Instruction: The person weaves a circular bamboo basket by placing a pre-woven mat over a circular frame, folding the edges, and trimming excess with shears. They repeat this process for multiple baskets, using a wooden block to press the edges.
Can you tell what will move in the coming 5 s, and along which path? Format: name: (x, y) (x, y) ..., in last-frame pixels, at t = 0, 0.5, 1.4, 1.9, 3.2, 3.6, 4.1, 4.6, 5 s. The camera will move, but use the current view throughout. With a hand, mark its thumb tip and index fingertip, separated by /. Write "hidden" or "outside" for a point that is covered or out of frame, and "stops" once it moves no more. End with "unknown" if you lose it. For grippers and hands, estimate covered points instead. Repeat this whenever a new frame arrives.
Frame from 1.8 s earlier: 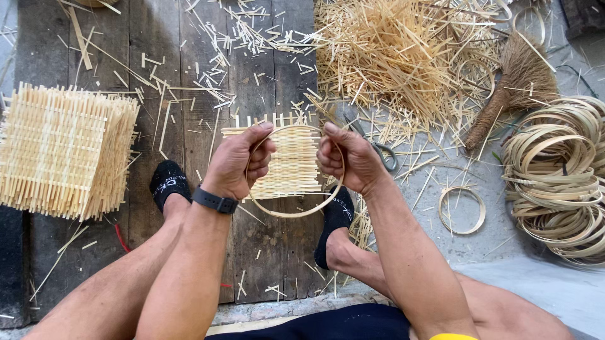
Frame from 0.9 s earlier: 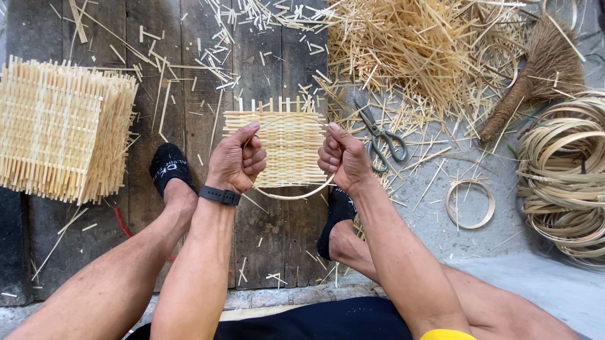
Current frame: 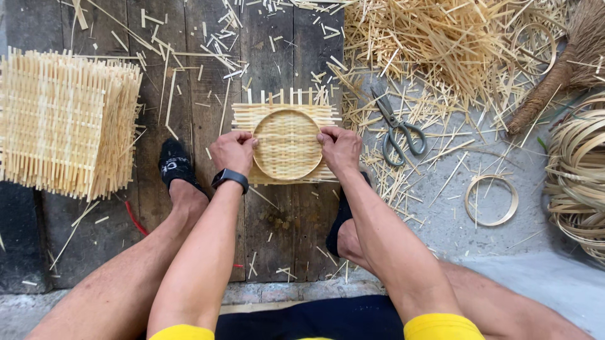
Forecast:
woven bamboo mat: (286, 142) (286, 142) (287, 134) (295, 131) (308, 152) (301, 147) (306, 137) (313, 146) (315, 146)
round wooden press with block handle: hidden hidden hidden hidden (304, 142) (301, 143) (306, 140) (312, 148) (315, 148)
metal shears: (398, 129) (398, 129) (398, 129) (398, 129) (398, 129) (384, 140) (377, 161) (358, 150) (359, 148)
left hand: (254, 139)/(250, 135) (254, 143)/(249, 139) (263, 117)/(260, 111) (287, 104)/(286, 107) (293, 175)/(300, 168) (319, 158)/(290, 118) (311, 173)/(319, 118) (321, 168)/(306, 120) (316, 172)/(322, 121)
right hand: (321, 135)/(323, 129) (322, 138)/(324, 133) (277, 175)/(278, 123) (280, 167)/(275, 137) (423, 161)/(424, 160) (385, 166)/(401, 152) (367, 163)/(382, 160) (374, 155)/(378, 151) (373, 152)/(377, 149)

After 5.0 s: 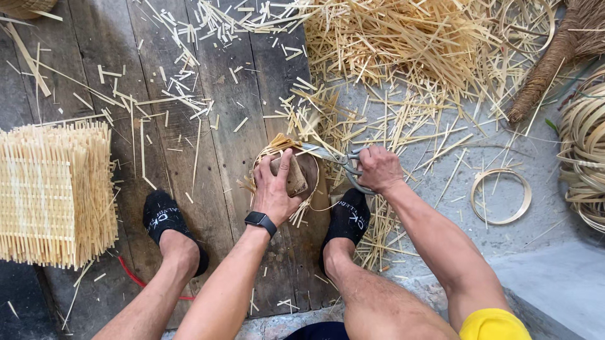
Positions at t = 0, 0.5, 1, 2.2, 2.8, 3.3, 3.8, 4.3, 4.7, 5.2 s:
metal shears: (342, 161) (342, 160) (342, 163) (338, 159) (336, 162) (337, 160) (341, 157) (345, 156) (333, 162) (388, 141)
left hand: (296, 198)/(289, 149) (305, 189)/(269, 153) (295, 198)/(281, 152) (291, 203)/(307, 164) (300, 204)/(305, 179) (297, 206)/(289, 158) (291, 202)/(288, 157) (297, 206)/(291, 161) (291, 209)/(303, 171) (279, 157)/(275, 154)
right hand: (359, 163)/(363, 159) (355, 163)/(369, 161) (362, 169)/(366, 165) (355, 170)/(367, 158) (352, 164)/(361, 163) (357, 161)/(361, 160) (359, 160)/(370, 160) (353, 159)/(367, 158) (349, 166)/(357, 159) (355, 162)/(365, 144)

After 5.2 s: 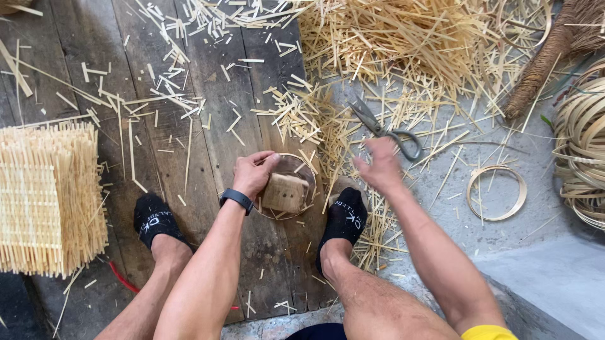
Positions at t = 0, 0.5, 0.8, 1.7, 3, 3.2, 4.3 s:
thin bamboo hoop: (284, 186) (290, 185) (285, 190) (280, 180) (212, 105) hidden hidden
woven bamboo mat: hidden hidden hidden hidden (212, 106) outside hidden
round wooden press with block handle: (285, 188) (290, 188) (285, 191) (280, 179) (323, 201) (317, 202) (268, 192)
woven bamboo mat: (28, 201) (28, 201) (28, 201) (28, 201) (28, 201) (28, 201) outside
left hand: (276, 158)/(272, 155) (285, 156)/(282, 150) (260, 183)/(256, 180) (270, 196)/(275, 196) (179, 131)/(189, 122) (230, 141)/(242, 151) (2, 212)/outside
right hand: (353, 162)/(364, 144) (314, 171)/(317, 169) (313, 187)/(321, 187) (310, 186)/(312, 189) (341, 208)/(332, 184) (334, 207)/(327, 183) (301, 193)/(296, 198)

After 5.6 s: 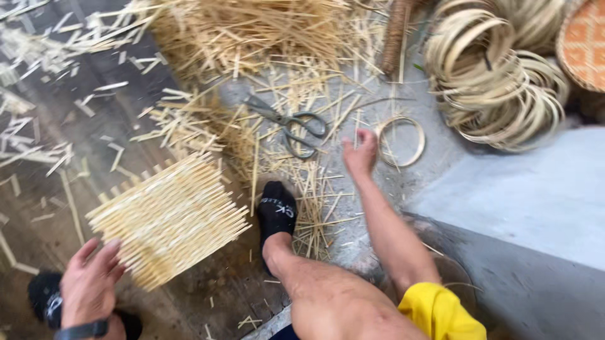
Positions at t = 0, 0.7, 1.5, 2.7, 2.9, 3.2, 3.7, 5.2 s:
woven bamboo mat: (170, 219) (183, 228) stops
thin bamboo hoop: (401, 142) (381, 150) (238, 311) (171, 250) (174, 244) (178, 245) (189, 219) (192, 212)
thin bamboo hoop: hidden (373, 148) hidden (351, 170) stops
left hand: (113, 246)/(98, 239) (67, 242)/(36, 241) (122, 273)/(167, 259) (85, 237)/(96, 263) (94, 235)/(105, 259) (105, 224)/(108, 250) (146, 233)/(142, 230) (158, 229)/(150, 228)
right hand: (345, 137)/(359, 129) (369, 174)/(369, 174) (187, 285)/(195, 268) (200, 194)/(196, 223) (203, 182)/(201, 208) (191, 185)/(210, 205) (216, 193)/(216, 183) (217, 185)/(219, 178)

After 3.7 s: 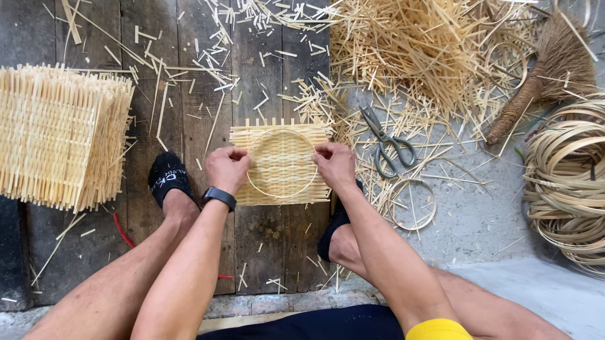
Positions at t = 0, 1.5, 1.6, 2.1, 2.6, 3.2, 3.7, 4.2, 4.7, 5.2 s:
round wooden press with block handle: hidden hidden hidden hidden hidden hidden hidden (288, 159) (295, 141) (301, 147)
metal shears: (387, 144) (387, 144) (387, 144) (387, 144) (387, 144) (387, 144) (387, 144) (379, 143) (374, 146) (334, 147)
woven bamboo mat: (281, 162) (281, 162) (281, 162) (293, 143) (294, 139) (285, 156) (286, 167) (295, 161) (301, 136) (307, 139)
thin bamboo hoop: (281, 163) (280, 163) (280, 164) (289, 150) (289, 146) (285, 154) (287, 167) hidden hidden hidden
left hand: (247, 156)/(244, 152) (249, 160)/(243, 156) (249, 161)/(243, 157) (282, 124)/(283, 119) (284, 124)/(284, 117) (279, 120)/(278, 125) (289, 138)/(278, 132) (285, 200)/(286, 184) (307, 165)/(301, 124) (319, 161)/(290, 124)
right hand: (313, 155)/(316, 148) (314, 151)/(317, 147) (312, 152)/(315, 147) (270, 179)/(270, 140) (271, 173)/(271, 142) (286, 125)/(287, 132) (327, 137)/(325, 128) (385, 166)/(395, 156) (376, 163)/(375, 160) (344, 162)/(358, 146)

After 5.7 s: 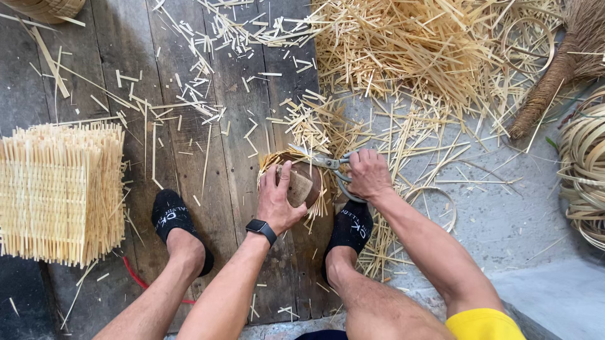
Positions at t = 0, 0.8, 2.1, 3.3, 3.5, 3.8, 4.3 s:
left hand: (302, 204)/(289, 161) (304, 198)/(273, 163) (309, 200)/(266, 169) (308, 202)/(271, 168) (300, 205)/(279, 163) (299, 214)/(299, 169) (289, 215)/(312, 180)
right hand: (356, 170)/(362, 167) (350, 179)/(363, 164) (351, 186)/(358, 166) (348, 180)/(361, 165) (359, 169)/(365, 169) (350, 179)/(358, 163) (350, 178)/(362, 165)

